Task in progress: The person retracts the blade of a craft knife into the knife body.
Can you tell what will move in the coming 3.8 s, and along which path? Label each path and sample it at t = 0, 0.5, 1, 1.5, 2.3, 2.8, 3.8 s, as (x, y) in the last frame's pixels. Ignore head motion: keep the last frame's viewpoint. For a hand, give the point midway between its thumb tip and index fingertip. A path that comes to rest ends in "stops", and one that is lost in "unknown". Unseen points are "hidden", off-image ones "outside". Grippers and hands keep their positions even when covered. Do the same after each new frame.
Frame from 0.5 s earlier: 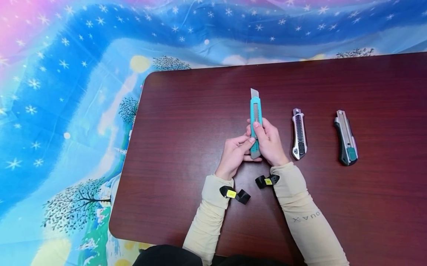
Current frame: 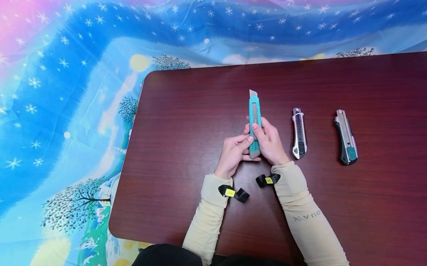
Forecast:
teal craft knife: (255, 126) (254, 125) (252, 126) (256, 120) (250, 120) (248, 120) (246, 117)
left hand: (259, 137) (257, 135) (256, 135) (258, 135) (254, 132) (251, 132) (244, 126)

